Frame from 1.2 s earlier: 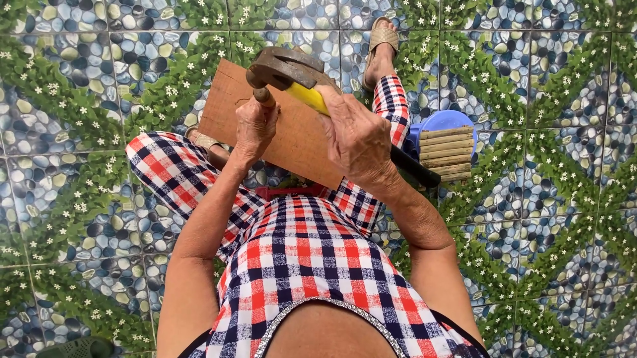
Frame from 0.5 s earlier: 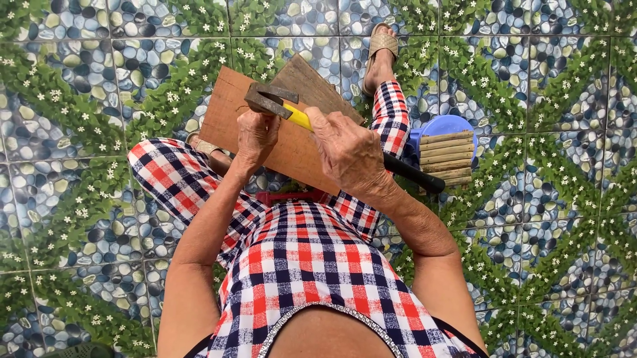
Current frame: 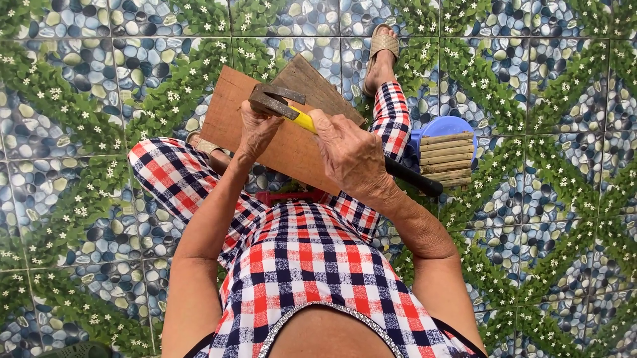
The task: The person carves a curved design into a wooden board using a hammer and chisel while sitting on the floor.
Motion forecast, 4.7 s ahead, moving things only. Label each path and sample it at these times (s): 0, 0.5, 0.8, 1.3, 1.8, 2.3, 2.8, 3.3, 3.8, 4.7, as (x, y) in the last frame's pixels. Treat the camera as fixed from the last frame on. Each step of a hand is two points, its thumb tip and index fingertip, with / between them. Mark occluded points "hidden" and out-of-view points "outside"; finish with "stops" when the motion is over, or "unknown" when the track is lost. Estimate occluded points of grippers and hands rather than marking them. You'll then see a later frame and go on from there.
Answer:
claw hammer with yellow and black handle: (309, 122) (315, 121) (321, 121) (323, 126) (322, 123) (331, 125) (320, 124) (337, 128) (329, 126) (314, 121)
left hand: (289, 105)/(288, 107) (297, 101)/(297, 101) (301, 106)/(298, 101) (293, 102)/(292, 100) (293, 100)/(292, 103) (288, 108)/(284, 115) (296, 105)/(292, 114) (291, 107)/(279, 123) (286, 108)/(285, 116) (292, 106)/(294, 105)
right hand: (318, 133)/(311, 110) (322, 130)/(319, 110) (325, 133)/(322, 109) (330, 137)/(324, 113) (328, 132)/(324, 107) (337, 136)/(331, 111) (334, 132)/(332, 111) (349, 153)/(344, 130) (338, 137)/(332, 116) (328, 127)/(325, 113)

